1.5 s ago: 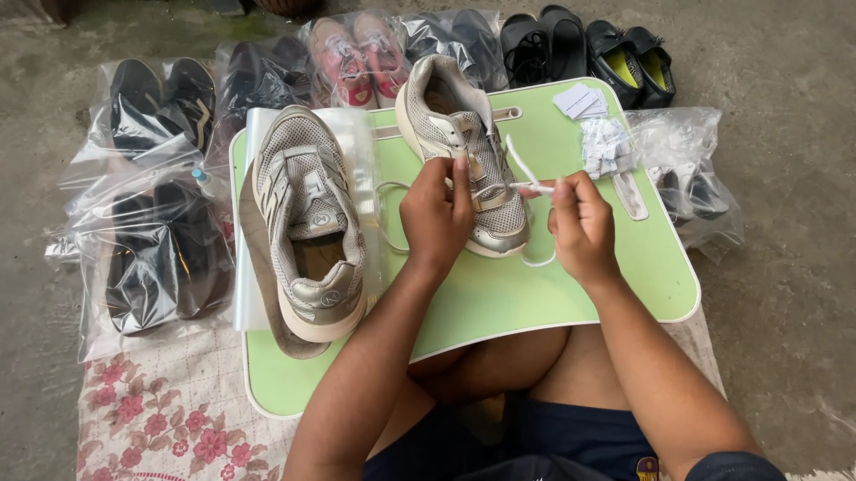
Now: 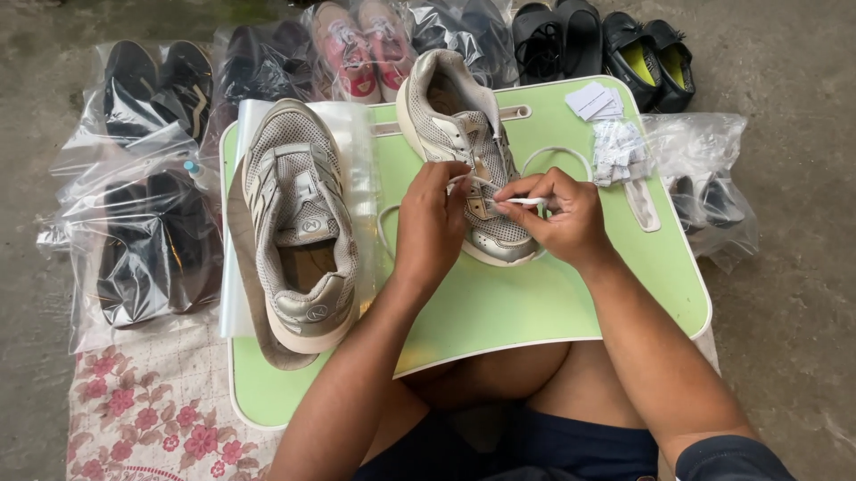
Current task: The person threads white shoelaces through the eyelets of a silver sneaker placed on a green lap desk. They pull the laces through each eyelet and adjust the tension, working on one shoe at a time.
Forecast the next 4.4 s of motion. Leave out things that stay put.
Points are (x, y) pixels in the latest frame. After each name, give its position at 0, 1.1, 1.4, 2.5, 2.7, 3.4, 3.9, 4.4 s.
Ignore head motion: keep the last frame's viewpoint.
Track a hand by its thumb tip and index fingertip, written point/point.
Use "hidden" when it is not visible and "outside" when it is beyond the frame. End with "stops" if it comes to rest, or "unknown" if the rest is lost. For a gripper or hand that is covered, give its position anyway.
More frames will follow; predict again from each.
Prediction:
white shoelace: (515, 199) (500, 220) (497, 216) (484, 191) (485, 187) (482, 174) (484, 174) (510, 174)
left hand: (463, 181)/(466, 171) (455, 213)/(479, 190) (443, 223)/(474, 195) (470, 208)/(478, 194) (464, 209)/(471, 199) (475, 204)/(479, 197) (473, 200)/(470, 201) (475, 197)/(472, 200)
right hand: (498, 206)/(527, 211) (477, 214)/(505, 226) (471, 220)/(501, 221) (468, 209)/(475, 195) (469, 216)/(474, 195) (479, 202)/(478, 198) (483, 193)/(486, 196) (549, 144)/(542, 153)

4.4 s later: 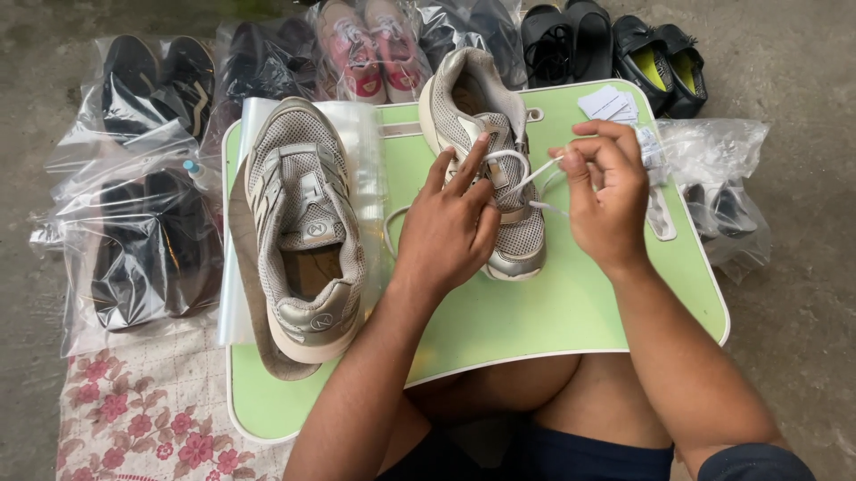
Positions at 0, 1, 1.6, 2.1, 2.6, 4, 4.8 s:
white shoelace: (527, 179) (528, 193) (532, 202) (529, 167) (512, 172) (517, 171) (516, 180)
left hand: (491, 202)/(487, 205) (512, 202)/(494, 206) (512, 199)/(494, 205) (507, 195)/(500, 198) (504, 193)/(498, 195) (513, 192)/(509, 171) (511, 190)/(503, 190)
right hand: (570, 148)/(562, 157) (554, 258)/(538, 207) (576, 273)/(574, 282) (571, 140)/(578, 149) (532, 174)/(522, 168) (510, 183)/(516, 180) (524, 169)/(526, 163)

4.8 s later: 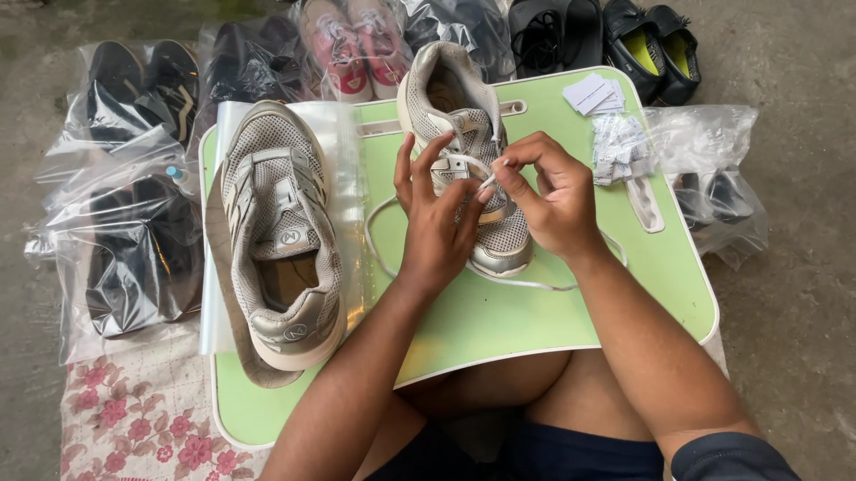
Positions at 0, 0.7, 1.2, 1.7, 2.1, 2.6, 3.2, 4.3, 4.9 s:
white shoelace: (490, 179) (509, 183) (511, 194) (494, 209) (493, 194) (496, 188) (486, 200) (486, 186) (499, 185)
left hand: (486, 189)/(478, 189) (476, 183)/(477, 202) (472, 186)/(478, 202) (473, 186)/(470, 195) (476, 184)/(464, 201) (471, 187)/(465, 202) (457, 186)/(471, 202) (462, 184)/(464, 201) (467, 185)/(468, 189)
right hand: (497, 168)/(499, 161) (601, 112)/(605, 119) (596, 120)/(633, 93) (474, 212)/(480, 202) (496, 180)/(505, 185) (540, 148)/(547, 143) (473, 212)/(488, 216) (486, 201)/(481, 184) (513, 199)/(539, 156)

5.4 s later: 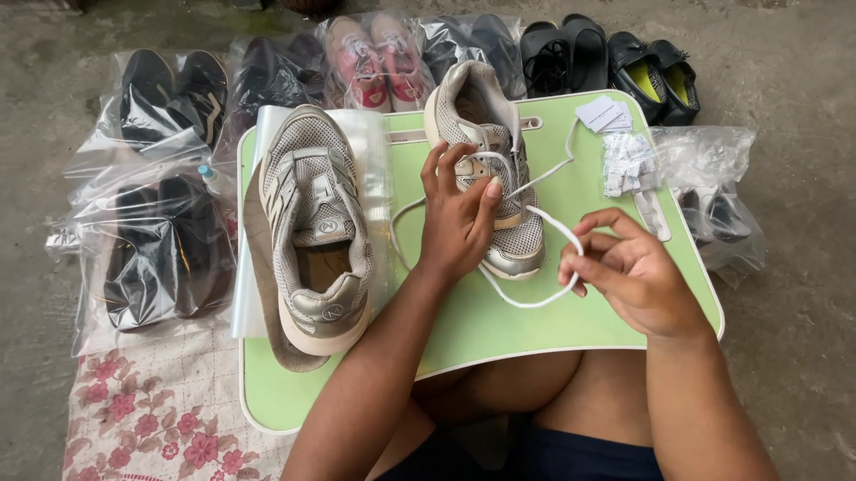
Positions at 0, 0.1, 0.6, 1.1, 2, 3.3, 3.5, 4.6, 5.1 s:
white shoelace: (538, 211) (544, 204) (516, 175) (507, 165) (522, 176) (518, 168) (518, 167) (517, 177) (525, 176)
left hand: (495, 185)/(491, 199) (497, 186)/(494, 204) (511, 192)/(500, 190) (503, 196)/(500, 185) (488, 180)/(500, 201) (480, 179)/(495, 197) (477, 175)/(494, 200) (462, 169)/(487, 212) (489, 179)/(481, 201)
right hand: (575, 263)/(577, 229) (587, 226)/(594, 209) (541, 183)/(543, 182) (493, 183)/(493, 170) (573, 130)/(550, 141) (493, 211)/(500, 197) (494, 205)/(503, 198) (575, 125)/(581, 129) (489, 215)/(493, 205)

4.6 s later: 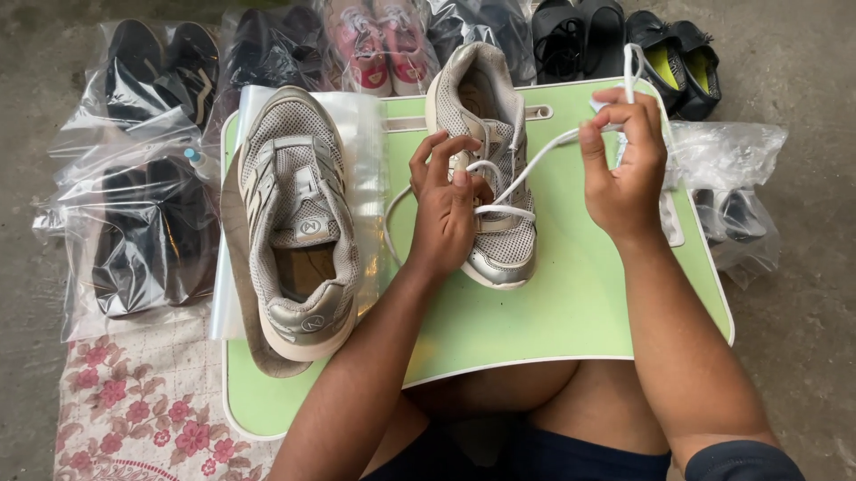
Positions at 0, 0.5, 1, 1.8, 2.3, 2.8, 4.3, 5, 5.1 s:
white shoelace: (522, 178) (530, 178) (522, 165) (514, 180) (498, 187) (504, 186) (502, 161) (504, 166) (511, 164)
left hand: (460, 171)/(487, 215) (490, 181)/(481, 203) (484, 179)/(478, 206) (471, 174)/(475, 209) (475, 175)/(474, 206) (472, 171)/(472, 208) (491, 179)/(480, 196) (472, 173)/(468, 180) (468, 172)/(467, 183)
right hand: (588, 123)/(594, 127) (489, 217)/(494, 207) (504, 192)/(503, 191) (500, 187)/(508, 166) (490, 192)/(504, 190) (512, 169)/(521, 178) (500, 217)/(504, 203) (508, 177)/(515, 180) (538, 167)/(537, 171)

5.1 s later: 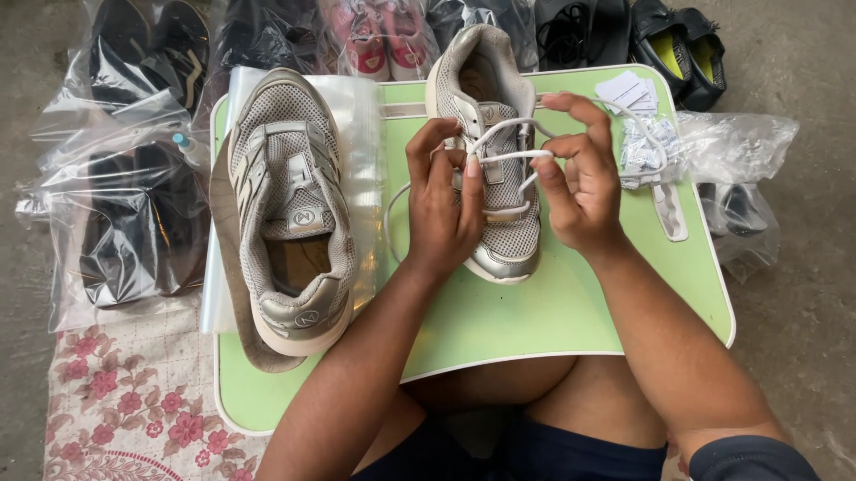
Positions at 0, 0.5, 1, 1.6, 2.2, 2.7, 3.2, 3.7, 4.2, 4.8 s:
silver mesh sneaker: (488, 151) (490, 147) (488, 147) (488, 148) (492, 150) (490, 150) (492, 149) (495, 150) (497, 149) (509, 141)
white shoelace: (516, 155) (542, 143) (528, 129) (515, 132) (536, 131) (516, 149) (537, 139) (536, 137) (538, 139) (556, 118)
left hand: (470, 163)/(469, 174) (473, 161)/(467, 166) (471, 159)/(466, 165) (487, 170)/(481, 168) (484, 170)/(481, 175) (481, 169)/(478, 165) (479, 171)/(476, 184) (484, 170)/(483, 174) (503, 178)/(509, 188) (523, 150)/(535, 175)
right hand: (545, 158)/(542, 163) (666, 114)/(650, 122) (614, 116)/(612, 128) (515, 156)/(516, 127) (668, 111)/(640, 124) (529, 153)/(533, 157) (593, 144)/(606, 133) (540, 149)/(545, 168) (535, 173)/(531, 188) (549, 147)/(546, 145)

